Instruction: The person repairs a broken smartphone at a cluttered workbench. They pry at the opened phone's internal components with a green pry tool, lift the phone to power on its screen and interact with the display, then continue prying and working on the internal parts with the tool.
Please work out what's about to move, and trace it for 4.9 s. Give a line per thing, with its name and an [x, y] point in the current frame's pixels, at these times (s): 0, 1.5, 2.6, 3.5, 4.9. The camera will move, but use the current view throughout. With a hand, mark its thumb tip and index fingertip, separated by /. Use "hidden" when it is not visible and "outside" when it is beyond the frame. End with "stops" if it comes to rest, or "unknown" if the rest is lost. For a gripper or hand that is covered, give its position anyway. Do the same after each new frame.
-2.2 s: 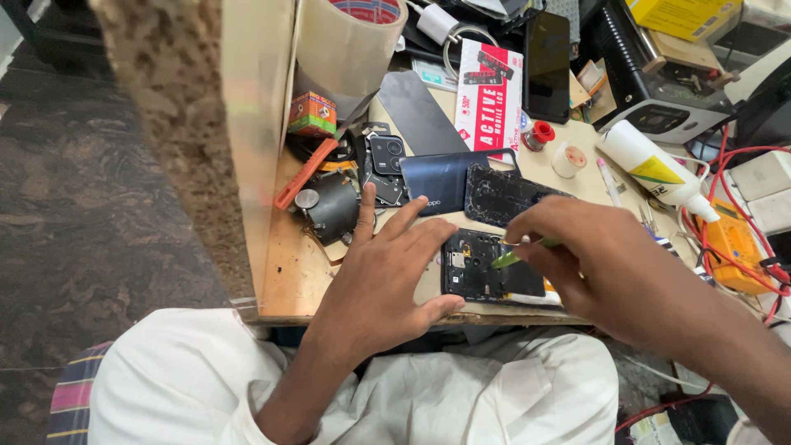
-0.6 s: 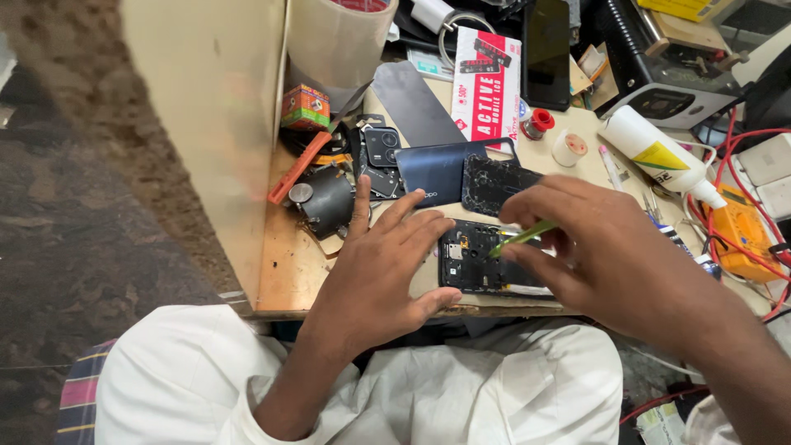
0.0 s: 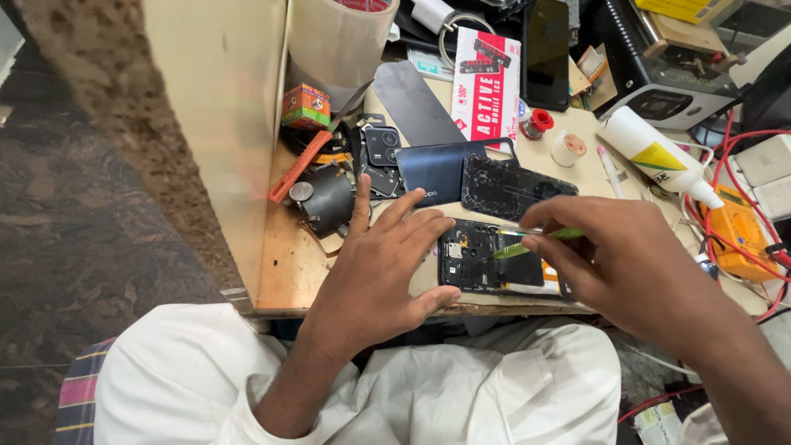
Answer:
green precision screwdriver: [534, 244] [567, 249] [525, 250] [532, 237] [534, 249]
left hand: [453, 300]/[447, 224] [444, 267]/[430, 225] [455, 299]/[447, 214] [456, 297]/[449, 222] [456, 286]/[444, 220]
right hand: [533, 243]/[532, 232] [567, 253]/[569, 224] [528, 254]/[566, 257] [543, 226]/[542, 217] [551, 254]/[535, 234]

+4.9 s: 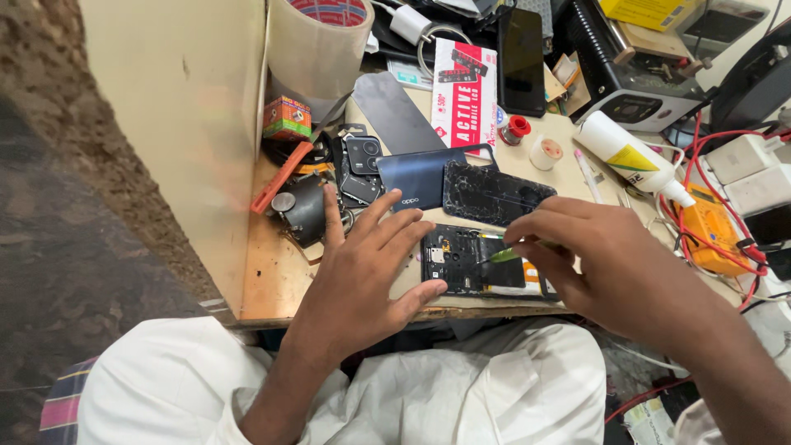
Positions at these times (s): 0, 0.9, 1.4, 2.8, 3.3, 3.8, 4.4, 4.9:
green precision screwdriver: [514, 252] [539, 275] [492, 281] [506, 207] [506, 209] [490, 212] [467, 204] [471, 204]
left hand: [440, 291]/[426, 227] [436, 287]/[423, 239] [425, 284]/[425, 268] [398, 256]/[399, 235] [400, 253]/[401, 235] [402, 252]/[401, 234] [419, 240]/[425, 211] [421, 210]/[438, 193]
right hand: [530, 256]/[515, 238] [556, 268]/[554, 260] [512, 268]/[506, 261] [503, 209]/[510, 172] [497, 213]/[507, 184] [489, 215]/[488, 191] [459, 182]/[496, 190] [466, 186]/[486, 178]

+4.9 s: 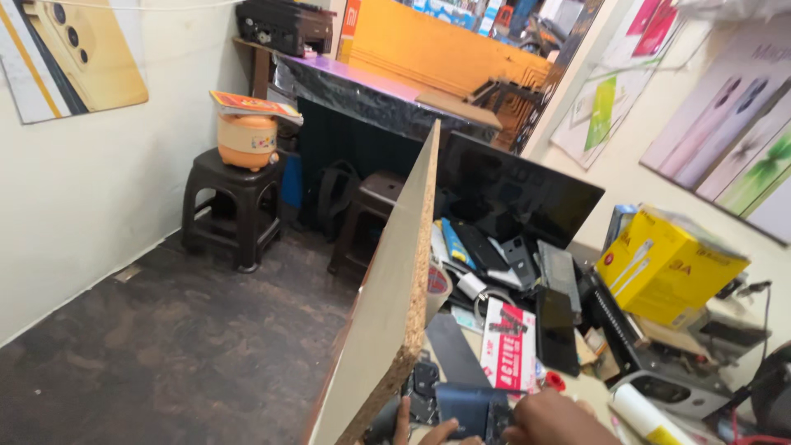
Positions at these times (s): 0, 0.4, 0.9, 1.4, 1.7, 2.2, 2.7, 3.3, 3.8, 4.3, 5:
left hand: outside/[482, 435] outside outside outside outside outside outside stops
right hand: [510, 435]/[530, 432] outside outside outside outside outside outside outside/[518, 442] outside outside/[518, 439] outside/[517, 440]

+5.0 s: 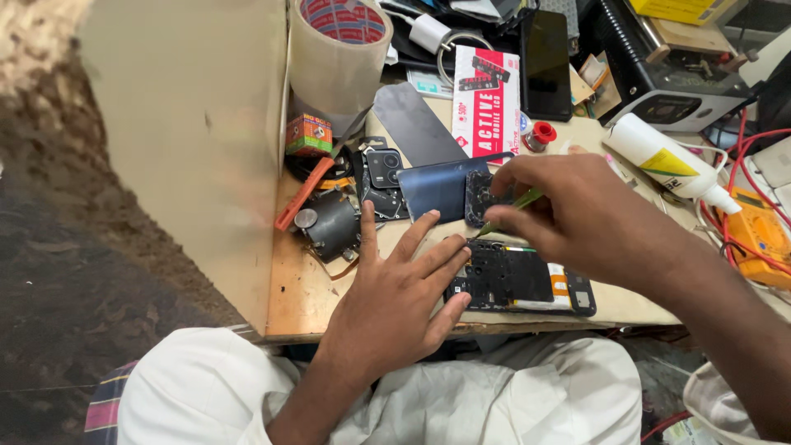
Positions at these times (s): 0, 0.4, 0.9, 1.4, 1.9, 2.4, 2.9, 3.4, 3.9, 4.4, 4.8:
green precision screwdriver: [509, 211] [503, 221] [508, 215] [541, 249] [524, 262] [515, 269] [561, 239] [541, 234] [530, 228] [506, 223] [494, 221]
right hand: [496, 222]/[499, 197] [497, 216]/[494, 201] [509, 223]/[498, 203] [536, 253]/[540, 232] [525, 270]/[530, 255] [520, 280]/[519, 259] [552, 247]/[576, 207] [531, 238]/[541, 228] [511, 229]/[531, 221] [494, 206]/[518, 203] [494, 229]/[520, 219]

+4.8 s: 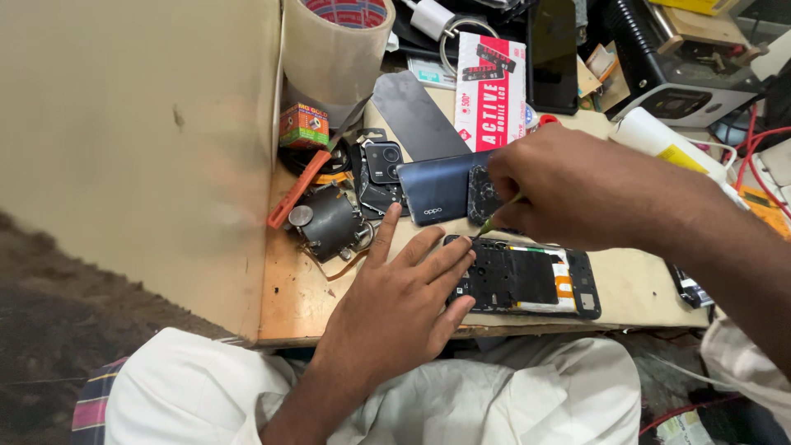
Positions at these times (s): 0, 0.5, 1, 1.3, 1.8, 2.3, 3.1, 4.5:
green precision screwdriver: [497, 218] [499, 211] [510, 212] [510, 213] [621, 265] [584, 308] [553, 299] [522, 282]
left hand: [470, 305]/[464, 254] [469, 301]/[463, 253] [467, 303]/[464, 245] [468, 313]/[457, 218] [456, 320]/[455, 217] [447, 316]/[450, 222] [449, 317]/[448, 233] [457, 306]/[461, 231]
right hand: [496, 226]/[524, 216] [495, 217]/[475, 195] [498, 226]/[495, 200] [515, 222]/[494, 201] [636, 266]/[642, 252] [605, 320]/[608, 307] [559, 310]/[558, 294] [536, 281]/[520, 248]

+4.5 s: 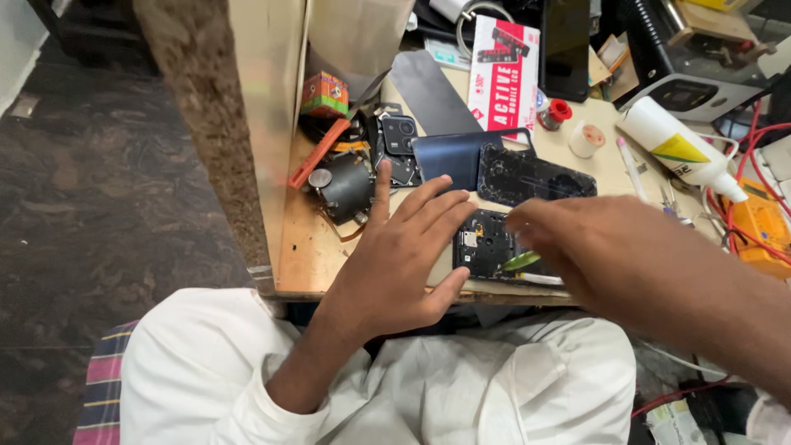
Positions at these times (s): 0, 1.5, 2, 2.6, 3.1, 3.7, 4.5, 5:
green precision screwdriver: [526, 258] [573, 269] [586, 253] [600, 237] [548, 200] [594, 228] [556, 257] [564, 256]
left hand: [463, 278]/[471, 205] [468, 280]/[470, 235] [437, 211]/[430, 212] [432, 228]/[429, 216] [462, 270]/[453, 227] [464, 283]/[465, 207] [464, 283]/[457, 261] [465, 289]/[460, 254]
right hand: [540, 257]/[526, 226] [578, 282]/[579, 264] [552, 188]/[560, 170] [607, 238]/[632, 214] [547, 201]/[561, 162] [597, 222]/[625, 195] [559, 254]/[577, 231] [568, 246]/[591, 226]

